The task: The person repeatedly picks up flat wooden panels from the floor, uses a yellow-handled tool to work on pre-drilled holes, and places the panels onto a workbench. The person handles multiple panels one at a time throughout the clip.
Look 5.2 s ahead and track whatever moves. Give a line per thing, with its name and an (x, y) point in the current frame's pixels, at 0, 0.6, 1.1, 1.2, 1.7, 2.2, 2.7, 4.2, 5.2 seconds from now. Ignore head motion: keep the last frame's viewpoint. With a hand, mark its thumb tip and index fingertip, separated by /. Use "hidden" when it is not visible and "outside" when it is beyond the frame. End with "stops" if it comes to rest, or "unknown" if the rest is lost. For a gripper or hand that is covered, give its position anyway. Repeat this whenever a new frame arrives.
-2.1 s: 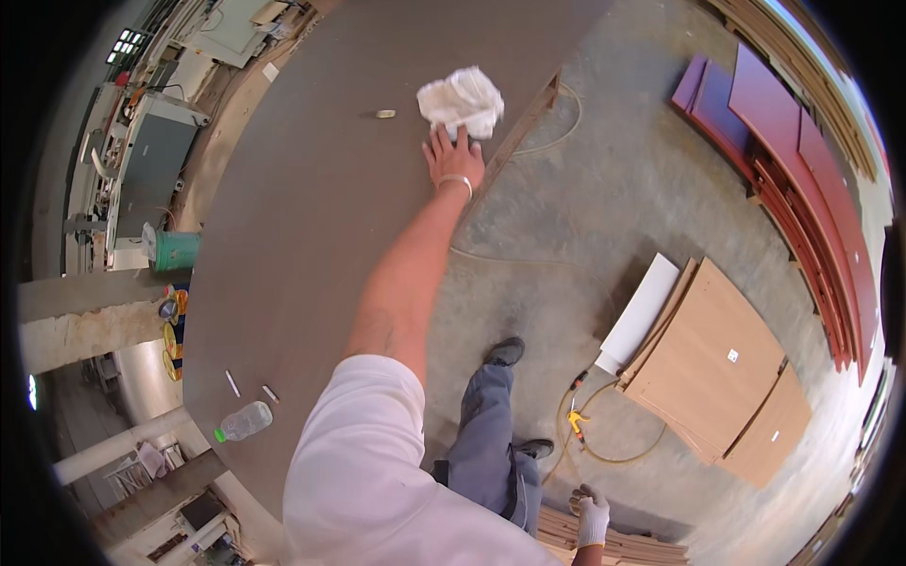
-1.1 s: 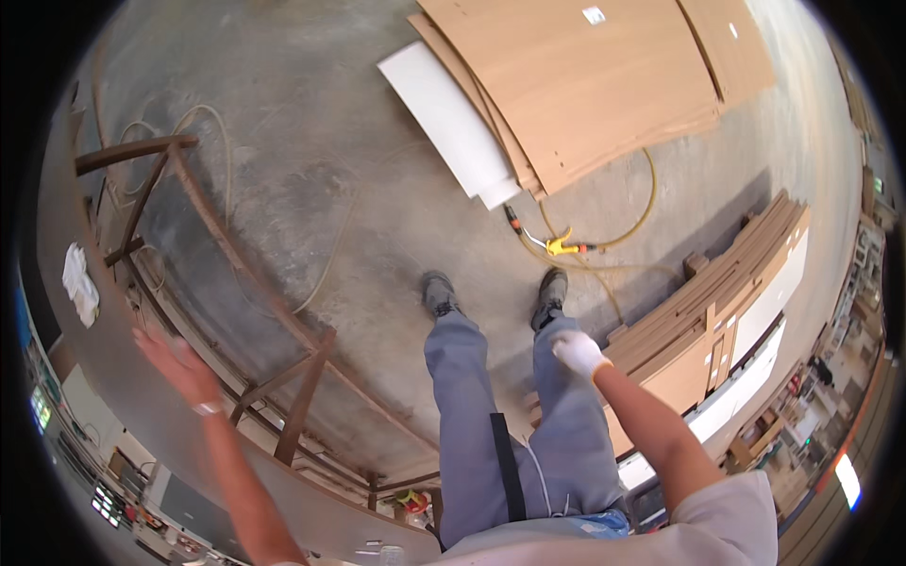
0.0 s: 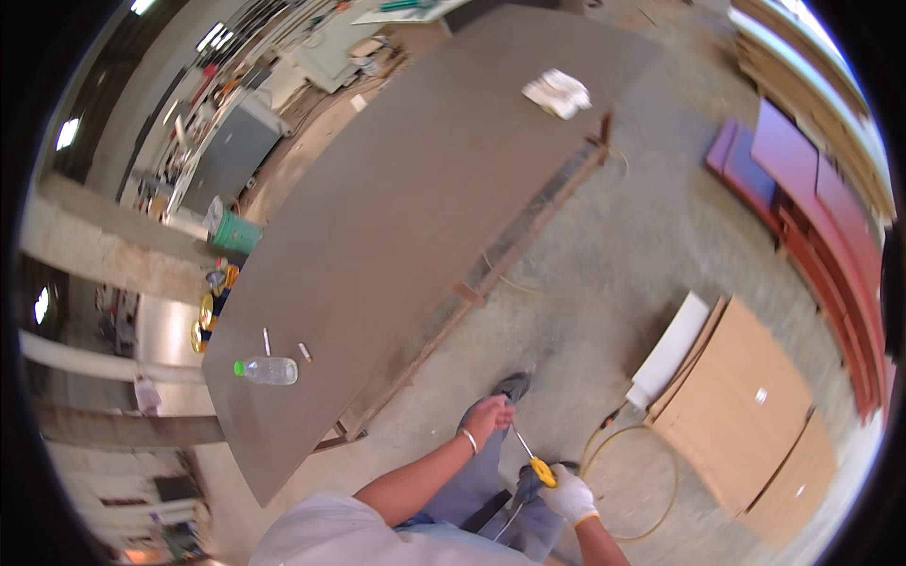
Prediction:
yellow air blow gun: (542, 471) (514, 273) (496, 373) (519, 398) (595, 551) (609, 547) (624, 489) (714, 459) (850, 403)
light wooden panel with label: (736, 403) (736, 403) (736, 403) (736, 403) (736, 403) (736, 403) (730, 409) (852, 418) (818, 417)
left hand: (501, 404)/(508, 401) (408, 335)/(400, 323) (463, 295)/(466, 297) (496, 305)/(497, 309) (582, 456)/(580, 453) (574, 421)/(569, 418) (645, 403)/(629, 399) (744, 475)/(748, 452) (797, 429)/(804, 403)
right hand: (543, 487)/(551, 474) (507, 293)/(525, 306) (493, 392)/(510, 397) (516, 419)/(531, 422) (585, 565)/(586, 565) (604, 556)/(600, 558) (627, 494)/(626, 499) (711, 467)/(701, 473) (841, 419)/(830, 432)

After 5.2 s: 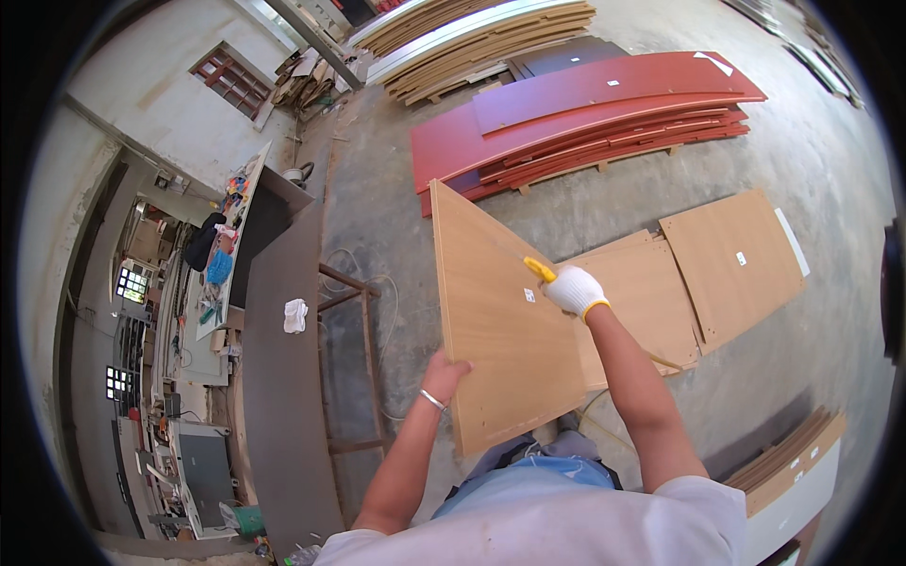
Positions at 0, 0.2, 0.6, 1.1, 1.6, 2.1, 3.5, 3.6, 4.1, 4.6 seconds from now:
yellow air blow gun: (539, 269) (554, 378) (647, 426) (603, 454) (597, 483) (604, 400) (360, 411) (356, 426) (372, 456) (437, 420)
light wooden panel with label: (507, 325) (496, 322) (550, 288) (591, 294) (571, 297) (507, 334) (307, 473) (309, 471) stops
left hand: (470, 366)/(471, 343) (470, 361)/(460, 327) (571, 322)/(556, 273) (656, 307)/(640, 256) (606, 307)/(574, 275) (500, 369)/(499, 363) (334, 534)/(333, 530) (342, 528)/(342, 526) stops
right hand: (542, 289)/(558, 300) (557, 396)/(568, 390) (637, 444)/(636, 437) (593, 460)/(593, 472) (593, 492)/(602, 496) (593, 407)/(593, 413) (366, 425)/(367, 422) (365, 441)/(367, 437) (383, 470)/(384, 459) (446, 440)/(448, 424)

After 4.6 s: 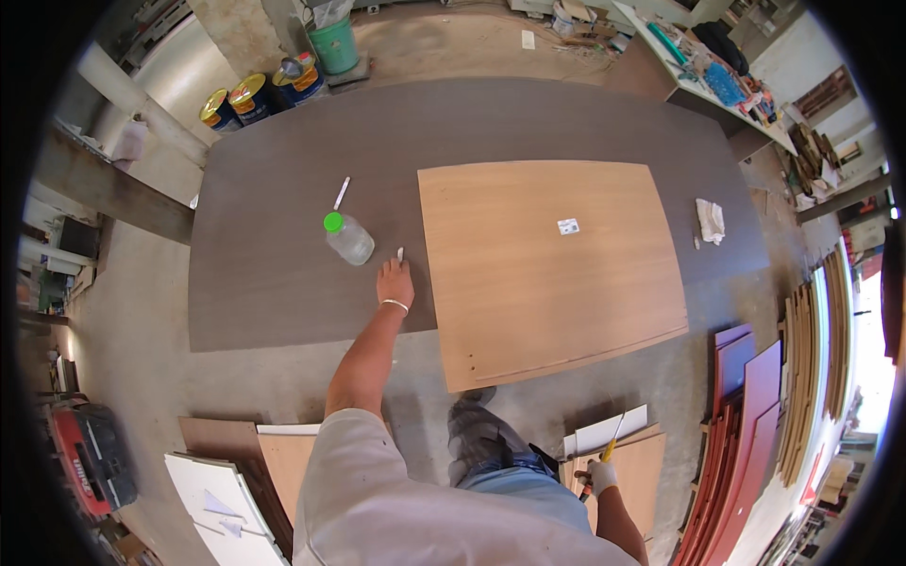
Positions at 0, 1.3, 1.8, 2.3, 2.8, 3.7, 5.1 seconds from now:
yellow air blow gun: (609, 451) (593, 462) (577, 482) (537, 538) (540, 557) (516, 532) (551, 540)
light wooden panel with label: (552, 265) (540, 256) (547, 260) (590, 256) stops
light wooden panel with label: (630, 481) (630, 481) (630, 481) (630, 481) (630, 481) (621, 505) (646, 557)
small white stick: (401, 256) (345, 271) (345, 271) (345, 271) hidden hidden hidden
left hand: (404, 273)/(402, 262) (417, 323)/(405, 333) (501, 347)/(517, 323) (484, 305)/(501, 279) (524, 445)/(526, 432) (572, 447)/(569, 431) (603, 506)/(606, 494)
right hand: (591, 466)/(599, 455) (577, 474)/(583, 467) (562, 492)/(569, 486) (527, 547)/(527, 542) (534, 557)/(526, 555) (517, 528)/(512, 527) (554, 534)/(546, 533)

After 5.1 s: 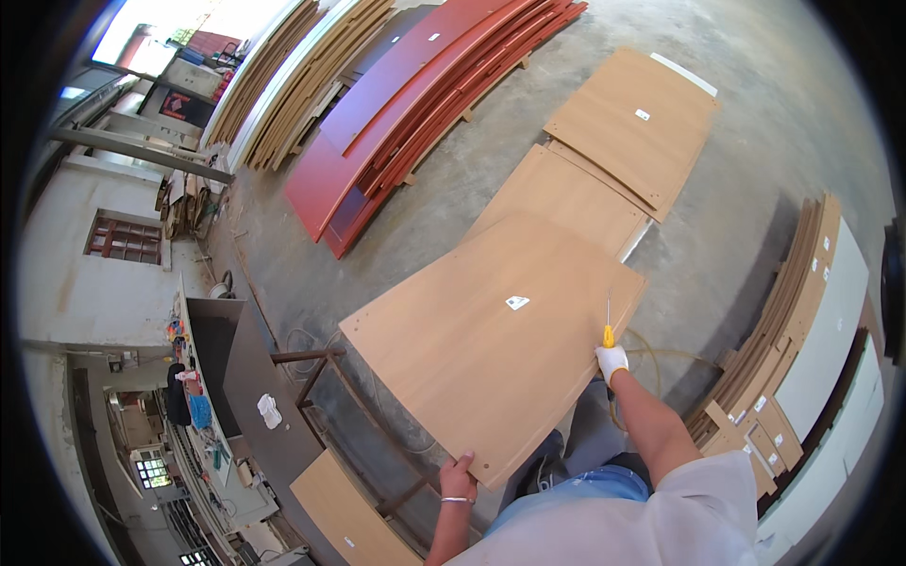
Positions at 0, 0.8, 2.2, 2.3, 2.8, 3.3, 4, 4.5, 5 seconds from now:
yellow air blow gun: (609, 335) (592, 336) (412, 239) (427, 271) (493, 440) (470, 444) (466, 458) (440, 402) (588, 321)
light wooden panel with label: (495, 333) (506, 294) (460, 322) (454, 325) (450, 338) (456, 339) (446, 351) (446, 351) (469, 341)
left hand: (471, 453)/(466, 441) (467, 419)/(465, 411) (436, 409)/(411, 388) (426, 412)/(402, 391) (384, 408)/(384, 409) (372, 395)/(386, 398) (342, 467)/(365, 435) (350, 461)/(377, 438) (423, 433)/(422, 431)
right hand: (596, 347)/(602, 353) (582, 345)/(586, 355) (429, 253)/(442, 261) (453, 282)/(465, 289) (515, 442)/(522, 437) (491, 446)/(498, 443) (485, 458)/(494, 455) (453, 409)/(466, 405) (595, 331)/(599, 333)

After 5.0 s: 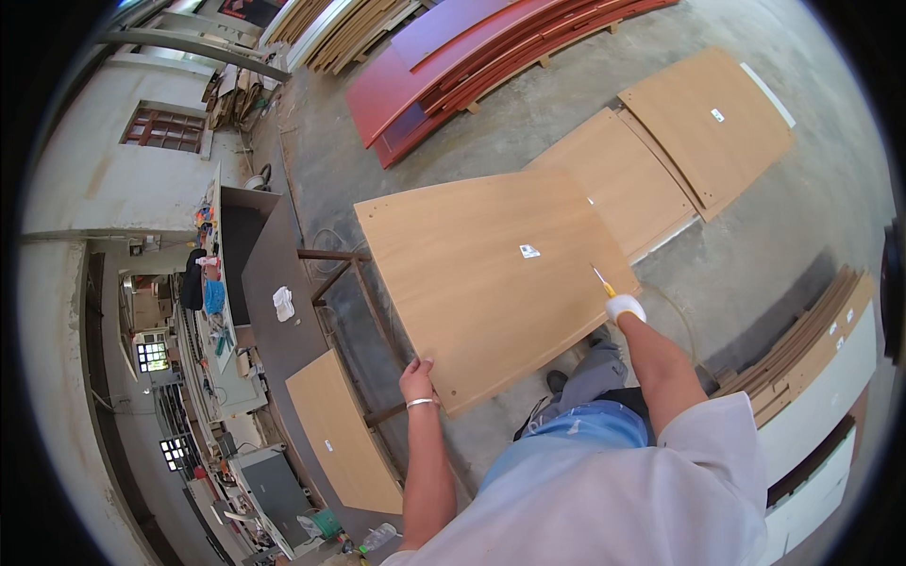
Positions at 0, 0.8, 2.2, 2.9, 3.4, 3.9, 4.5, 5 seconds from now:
yellow air blow gun: (609, 290) (641, 349) (660, 343) (614, 241) (564, 162) (555, 137) (629, 184) (673, 364)
light wooden panel with label: (495, 276) (599, 176) (631, 172) (607, 145) (593, 137) (593, 131) (619, 132) (577, 169)
left hand: (429, 356)/(428, 354) (666, 183)/(658, 150) (725, 177)/(686, 125) (716, 183)/(678, 131) (708, 188)/(673, 139) (712, 192)/(679, 140) (750, 197)/(720, 138) (656, 206)/(634, 173)
right hand: (612, 301)/(616, 305) (635, 356)/(639, 364) (651, 351)/(648, 356) (622, 262)/(623, 277) (558, 172)/(570, 184) (596, 185)/(607, 197) (617, 198)/(626, 208) (663, 368)/(666, 374)

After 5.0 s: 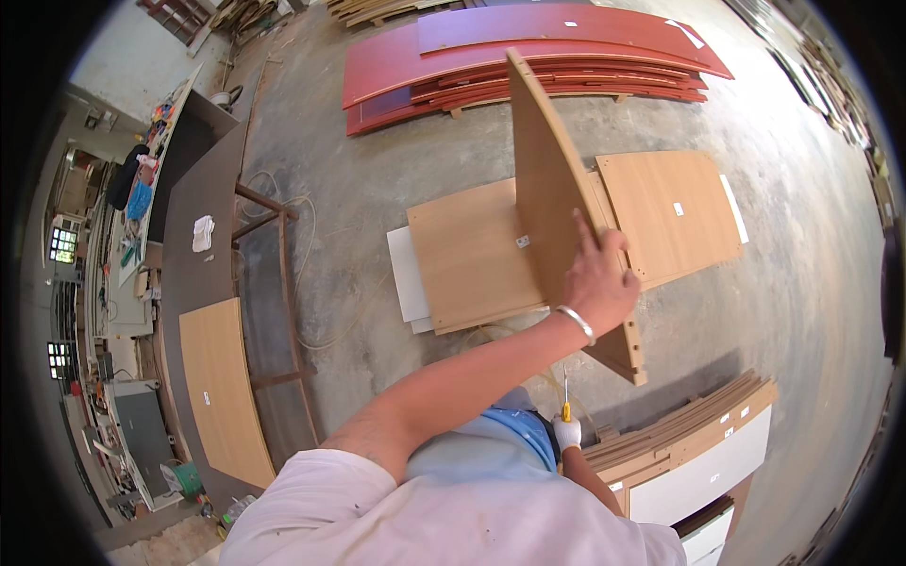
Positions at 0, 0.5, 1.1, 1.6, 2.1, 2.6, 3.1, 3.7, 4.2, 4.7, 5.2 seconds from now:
yellow air blow gun: (566, 412) (558, 344) (483, 307) (264, 298) (236, 344) (282, 356) (458, 400) (511, 390) (543, 407) (483, 377) (469, 367)
light wooden panel with label: (563, 212) (454, 277) (330, 305) (242, 405) (235, 395) (217, 380) stops
light wooden panel with label: (488, 252) (488, 252) (488, 252) (488, 252) (488, 252) (488, 252) (488, 252) (488, 252) (488, 252) (507, 273) (473, 285)
left hand: (623, 275)/(617, 240) (420, 333)/(421, 324) (290, 422)/(287, 404) (258, 501)/(253, 489) (269, 483)/(273, 479) (282, 447)/(268, 443) (274, 409)/(262, 394) (373, 375)/(367, 374) (435, 349)/(420, 341) (440, 319)/(439, 322) (407, 358)/(406, 356)
right hand: (556, 413)/(557, 419) (544, 347)/(535, 352) (471, 312)/(464, 311) (267, 316)/(266, 310) (243, 358)/(242, 354) (291, 372)/(294, 365) (455, 408)/(462, 400) (515, 399)/(516, 394) (536, 411)/(538, 405) (484, 380)/(491, 387) (468, 370)/(474, 375)

